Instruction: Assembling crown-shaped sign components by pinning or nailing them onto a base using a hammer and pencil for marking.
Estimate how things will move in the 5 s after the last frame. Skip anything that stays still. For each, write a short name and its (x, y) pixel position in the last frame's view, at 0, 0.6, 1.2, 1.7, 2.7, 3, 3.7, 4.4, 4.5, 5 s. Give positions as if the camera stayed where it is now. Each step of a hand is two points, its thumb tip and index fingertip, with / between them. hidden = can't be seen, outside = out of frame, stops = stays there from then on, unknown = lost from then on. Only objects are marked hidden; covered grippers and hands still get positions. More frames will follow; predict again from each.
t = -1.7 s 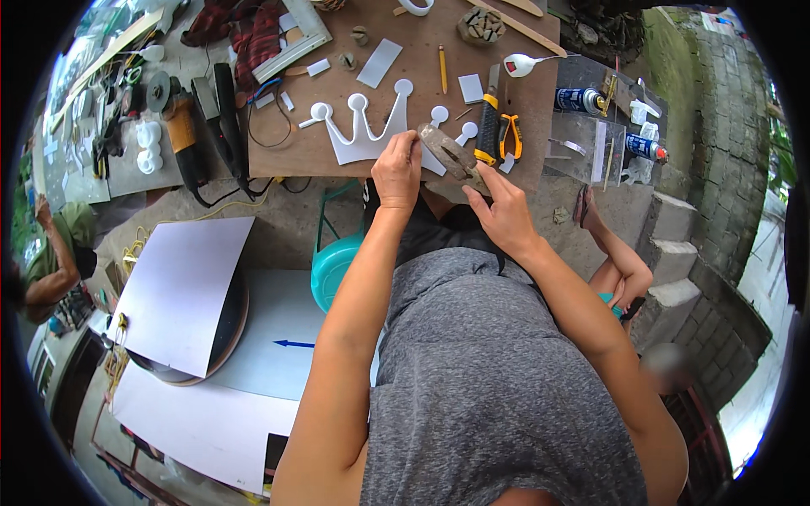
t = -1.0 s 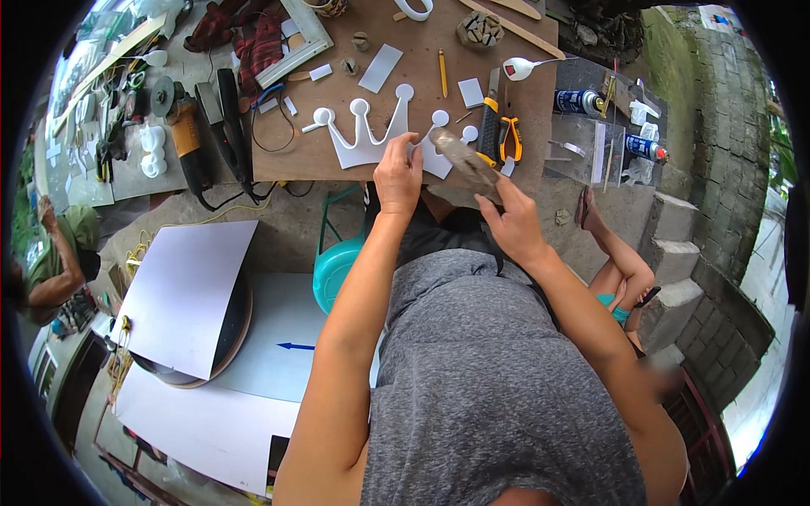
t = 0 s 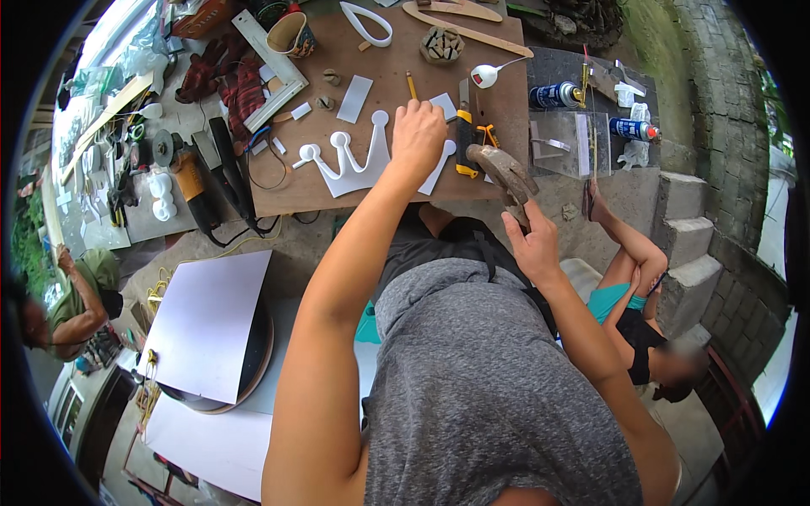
claw hammer: (505, 176) (480, 172) (465, 174) (438, 179) (425, 184) (448, 174) (484, 174) (492, 166) stops
left hand: (439, 129)/(435, 123) (393, 168)/(392, 164) (394, 167)/(393, 161) (396, 167)/(395, 162) (398, 169)/(397, 161) (394, 175)/(391, 161) (323, 94)/(325, 82) (291, 57)/(292, 47) (290, 51)/(289, 48) (282, 44)/(282, 41)
right hand: (505, 215)/(515, 192) (489, 211)/(495, 187) (476, 211)/(481, 185) (456, 210)/(459, 182) (451, 209)/(451, 182) (464, 209)/(470, 187) (490, 211)/(499, 186) (489, 204)/(500, 185) (483, 205)/(495, 187) (486, 199)/(498, 180)

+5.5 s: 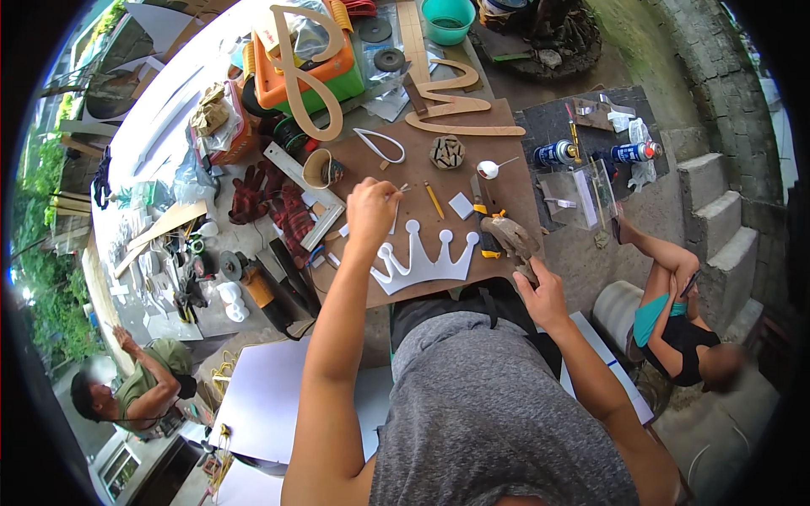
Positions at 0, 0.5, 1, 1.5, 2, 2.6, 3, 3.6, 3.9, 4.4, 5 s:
claw hammer: (513, 240) (519, 251) (518, 255) (511, 259) (507, 271) (487, 286) (466, 275) (452, 262) (452, 262) (448, 263) (485, 266)
small metal nail: (402, 188) (411, 203) (424, 245) (417, 249) (425, 250) (431, 243) hidden hidden hidden hidden hidden
left hand: (397, 197)/(392, 195) (406, 209)/(401, 206) (426, 250)/(423, 243) (418, 256)/(416, 247) (422, 252)/(425, 248) (426, 244)/(429, 242) (430, 246)/(434, 244) (428, 243)/(434, 237) (429, 243)/(438, 235) (427, 242)/(438, 235) (421, 235)/(434, 232)
right hand: (517, 274)/(525, 255) (523, 285)/(532, 267) (524, 288)/(532, 267) (521, 290)/(525, 269) (504, 302)/(514, 286) (482, 315)/(493, 300) (467, 306)/(479, 289) (458, 292)/(470, 276) (457, 295)/(469, 279) (456, 294)/(467, 279) (478, 304)/(487, 290)

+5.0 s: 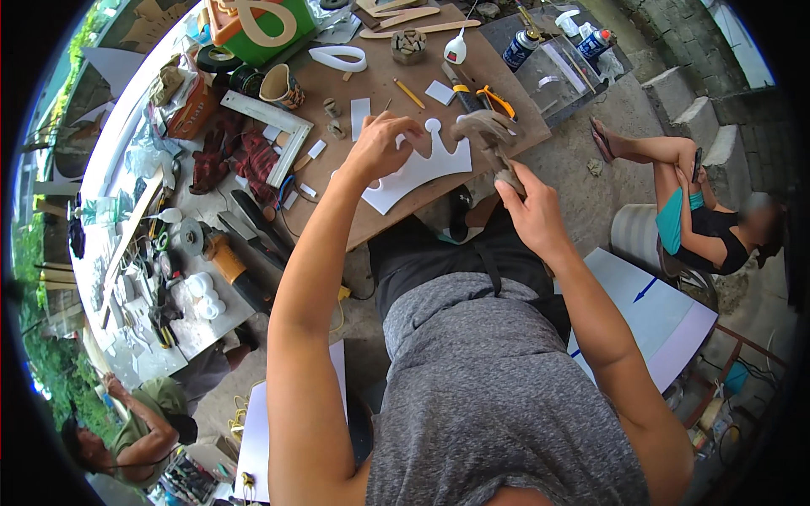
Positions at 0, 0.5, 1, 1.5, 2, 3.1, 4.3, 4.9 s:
claw hammer: (489, 135) (511, 167) (511, 174) (489, 163) (450, 147) (434, 145) (448, 151) (446, 151)
small metal nail: (387, 105) (396, 118) (405, 130) (414, 142) (414, 143) hidden hidden hidden
left hand: (405, 143)/(418, 136) (381, 104)/(378, 100) (392, 106)/(385, 99) (410, 146)/(411, 142) (408, 147)/(413, 137) (408, 150)/(418, 137) (421, 163)/(421, 153) (420, 159)/(422, 148)
right hand: (498, 184)/(501, 170) (519, 207)/(522, 196) (522, 211)/(525, 195) (502, 202)/(506, 183) (471, 185)/(477, 167) (458, 177)/(465, 156) (470, 187)/(476, 170) (467, 185)/(474, 168)

